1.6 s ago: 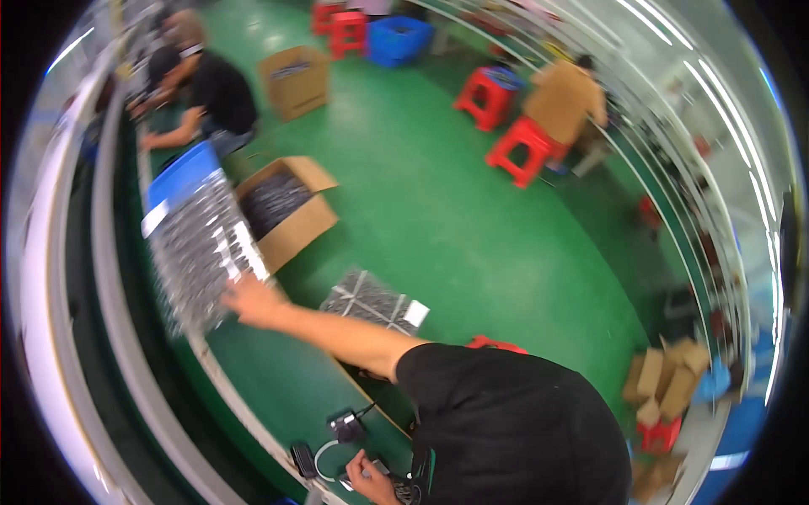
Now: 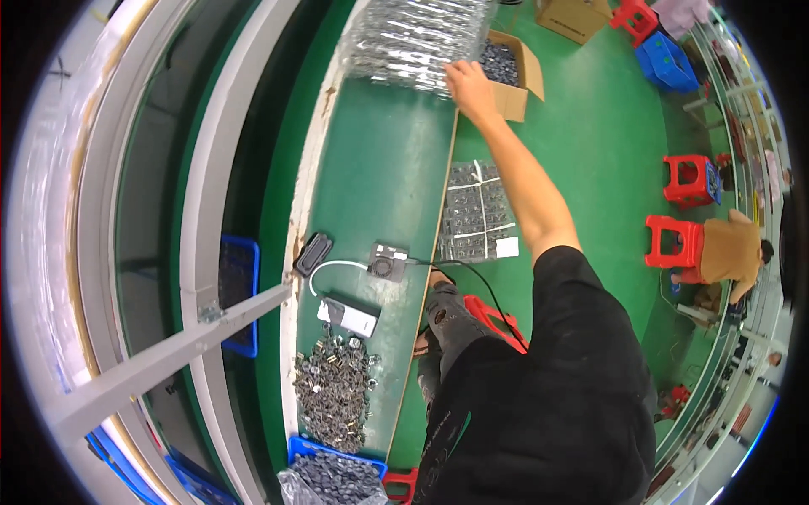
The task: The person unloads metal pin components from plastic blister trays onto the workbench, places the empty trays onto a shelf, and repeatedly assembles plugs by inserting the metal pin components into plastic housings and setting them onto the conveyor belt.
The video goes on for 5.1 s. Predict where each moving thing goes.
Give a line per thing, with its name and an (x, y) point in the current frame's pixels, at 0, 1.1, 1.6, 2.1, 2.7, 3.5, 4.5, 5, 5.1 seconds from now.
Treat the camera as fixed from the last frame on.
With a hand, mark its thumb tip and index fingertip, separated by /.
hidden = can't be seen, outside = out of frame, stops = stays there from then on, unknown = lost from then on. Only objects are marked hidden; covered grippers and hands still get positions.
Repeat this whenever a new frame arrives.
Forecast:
stack of clear blister trays: (411, 40) (391, 110) stops
silver power bank: (348, 316) (348, 316) (348, 316) (348, 316) (343, 326) (338, 343) stops
red plastic stool: (496, 323) (479, 351) hidden hidden hidden hidden hidden hidden hidden
metal pin insert: hidden hidden hidden hidden hidden hidden hidden (296, 364) (309, 375)
left hand: (434, 451)/(436, 444) (379, 398)/(383, 392) (425, 414)/(426, 407) (411, 411)/(410, 406) (440, 409)/(437, 409) (368, 439)/(356, 449) (345, 453)/(340, 452) (306, 436)/(298, 436) (305, 439)/(297, 439)
right hand: (446, 78)/(444, 68) (496, 336)/(508, 324) (480, 327)/(486, 312) (457, 313)/(461, 300) (355, 324)/(347, 323) (350, 329)/(336, 308) (287, 357)/(280, 350) (299, 373)/(293, 376) (312, 379)/(303, 385)

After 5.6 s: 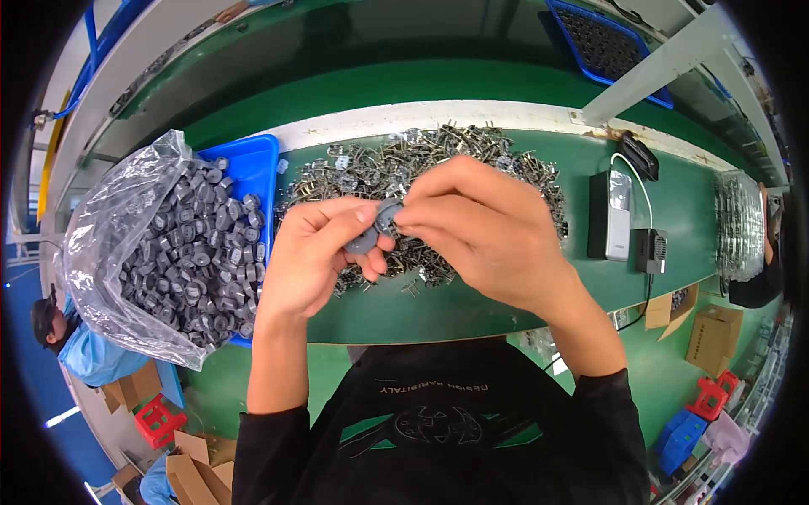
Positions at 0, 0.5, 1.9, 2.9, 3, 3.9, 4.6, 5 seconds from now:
grey plug housing: (388, 217) (393, 210) (386, 69) stops
metal pin insert: (398, 221) (400, 197) (405, 64) stops
grey plug housing: (362, 240) (349, 220) (401, 228) (419, 228) (384, 231) (298, 83) stops
metal pin insert: hidden hidden (443, 242) (417, 228) (373, 232) (298, 79) stops
grey plug housing: hidden hidden hidden hidden hidden hidden (274, 175) (411, 211)
metal pin insert: hidden hidden hidden hidden hidden hidden (516, 162) (436, 231)
left hand: (362, 208)/(387, 213) (386, 207)/(388, 211) (437, 225)/(430, 184) (458, 234)/(459, 179) (426, 226)/(435, 185) (218, 167)/(207, 170) (247, 208)/(234, 172) (379, 228)/(347, 188)
right hand: (420, 230)/(417, 217) (430, 216)/(414, 193) (474, 225)/(471, 202) (460, 212)/(466, 197) (450, 217)/(450, 200) (561, 163)/(566, 159) (525, 167)/(528, 159) (445, 231)/(452, 213)

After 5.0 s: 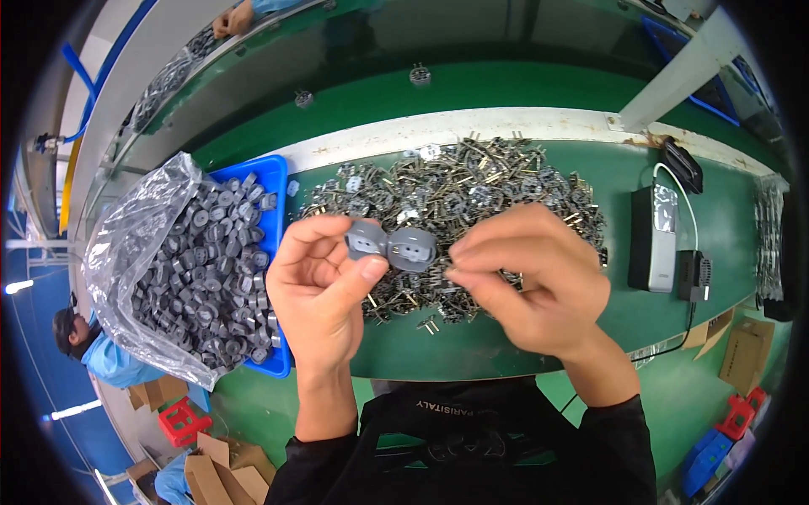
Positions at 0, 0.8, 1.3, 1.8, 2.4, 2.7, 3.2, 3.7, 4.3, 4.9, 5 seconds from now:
grey plug housing: (411, 249) (436, 234) (320, 78) (322, 94) stops
metal pin insert: (449, 265) (436, 233) (324, 75) (322, 90) stops
grey plug housing: (367, 240) (433, 235) hidden hidden (490, 252) (435, 252) (438, 255) (255, 117) (278, 116) stops
metal pin insert: hidden hidden hidden hidden (516, 220) (447, 249) (439, 251) (258, 115) (277, 114) stops
metal pin insert: hidden hidden hidden hidden hidden hidden hidden hidden hidden (538, 198) (516, 209)
left hand: (379, 265)/(341, 220) (442, 261)/(429, 208) (278, 96)/(278, 93) (247, 99)/(254, 106) (420, 278)/(418, 200) (442, 277)/(414, 216) (431, 267)/(420, 225) (253, 116)/(249, 113) (262, 214)/(265, 193) (229, 233)/(238, 212) (233, 236)/(240, 211)
right hand: (455, 270)/(460, 251) (466, 246)/(462, 233) (599, 209)/(602, 211) (575, 193)/(582, 189) (511, 233)/(520, 206) (459, 257)/(464, 236) (450, 257)/(446, 239) (584, 192)/(577, 181) (576, 203)/(570, 184) (536, 207)/(545, 193) (519, 214)/(528, 200)

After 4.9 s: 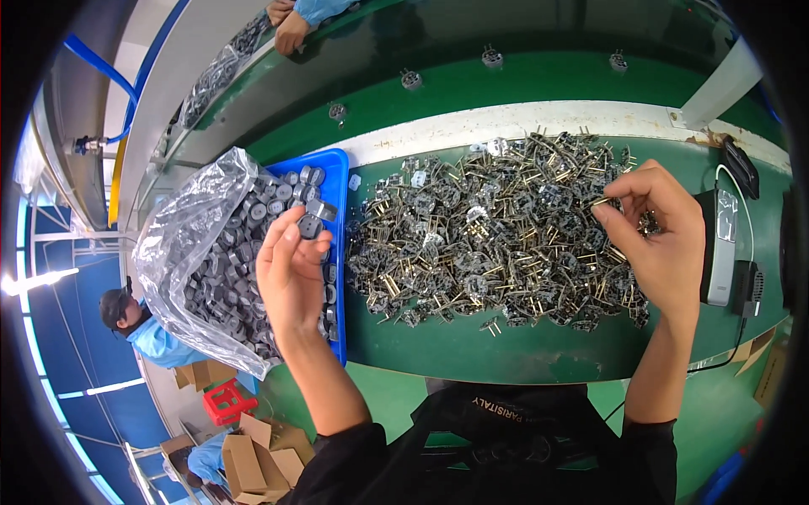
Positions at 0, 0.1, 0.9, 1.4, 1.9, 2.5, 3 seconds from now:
grey plug housing: (322, 211) (325, 207) (473, 279) (483, 265) (388, 180) (311, 111) (398, 76)
metal pin insert: (604, 201) (580, 212) (476, 277) (488, 264) (384, 177) (390, 128) (397, 72)
grey plug housing: (308, 226) (313, 226) (444, 275) (450, 271) (365, 184) (427, 187) (490, 193)
left hand: (289, 228)/(298, 207) (294, 232)/(301, 207) (491, 312)/(456, 215) (487, 286)/(465, 228) (366, 188)/(354, 148) (305, 106)/(306, 102) (450, 222)/(437, 147)
right hand: (602, 210)/(612, 195) (586, 217)/(595, 203) (504, 268)/(505, 254) (515, 255)/(511, 248) (564, 229)/(553, 196) (598, 144)/(605, 150) (584, 219)/(589, 196)

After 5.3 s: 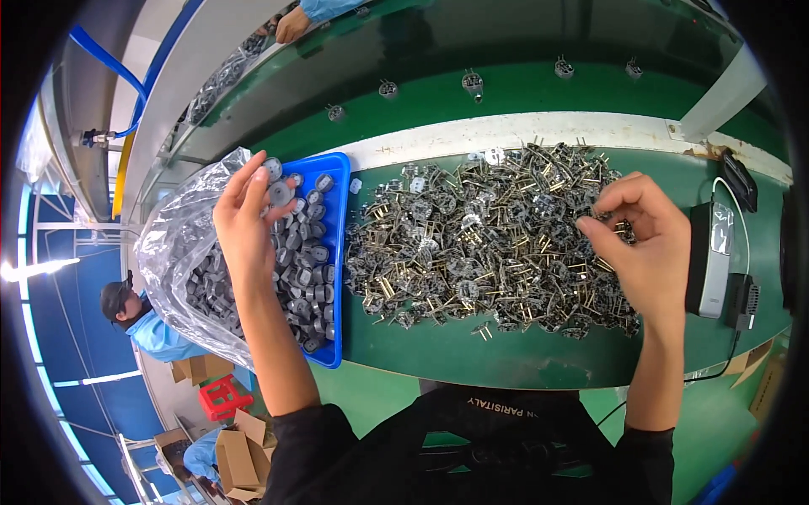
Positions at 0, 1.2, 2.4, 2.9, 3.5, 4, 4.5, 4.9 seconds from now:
grey plug housing: (271, 169) (543, 261) (376, 99) stops
metal pin insert: (588, 217) (541, 261) (375, 95) stops
grey plug housing: (281, 193) (503, 267) hidden (487, 248) (507, 271) (501, 241) (293, 133) (317, 124)
metal pin insert: hidden hidden (606, 182) (552, 252) (518, 265) (509, 238) (294, 130) (315, 120)
left hand: (265, 177)/(266, 162) (542, 296)/(544, 235) (294, 106)/(299, 103) (513, 271)/(489, 214) (544, 289)/(519, 248) (477, 242)/(485, 201) (290, 127)/(288, 129) (405, 402)/(405, 401)
right hand: (582, 222)/(592, 203) (550, 265)/(554, 244) (618, 193)/(624, 185) (557, 260)/(563, 244) (526, 273)/(533, 262) (549, 249)/(543, 219) (625, 204)/(631, 196) (639, 193)/(638, 181)

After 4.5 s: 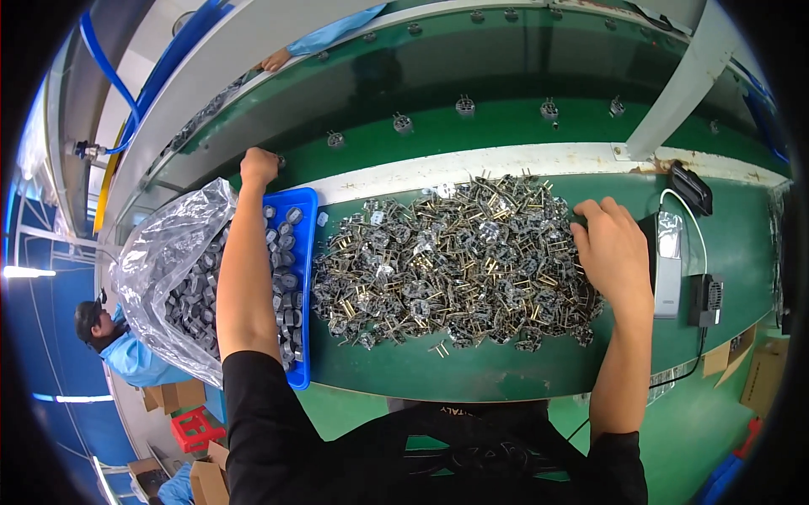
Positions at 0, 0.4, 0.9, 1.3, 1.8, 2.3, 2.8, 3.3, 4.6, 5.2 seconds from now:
grey plug housing: (279, 162) (304, 154) stops
metal pin insert: (281, 159) (303, 151) stops
grey plug housing: hidden hidden hidden hidden hidden hidden hidden (255, 202) (395, 230) (309, 151)
metal pin insert: hidden hidden (558, 181) (591, 191) (582, 199) (591, 199) (577, 198) (579, 210) (398, 228) (308, 148)
grey plug housing: hidden hidden hidden hidden hidden hidden hidden (246, 221) (359, 228) hidden
left hand: (277, 156)/(275, 158) (375, 407)/(376, 408) (490, 333)/(495, 321) (495, 319)/(500, 308) (457, 371)/(459, 357) (320, 324)/(319, 312) (314, 214)/(306, 205) (266, 207)/(254, 188) (384, 229)/(387, 206) (291, 137)/(296, 137)
right hand: (581, 226)/(587, 218) (595, 214)/(593, 203) (561, 191)/(565, 179) (589, 205)/(595, 179) (588, 192)/(590, 187) (584, 193)/(585, 189) (574, 198)/(577, 193) (583, 211)/(587, 202) (512, 223)/(500, 205) (561, 178)/(562, 171)

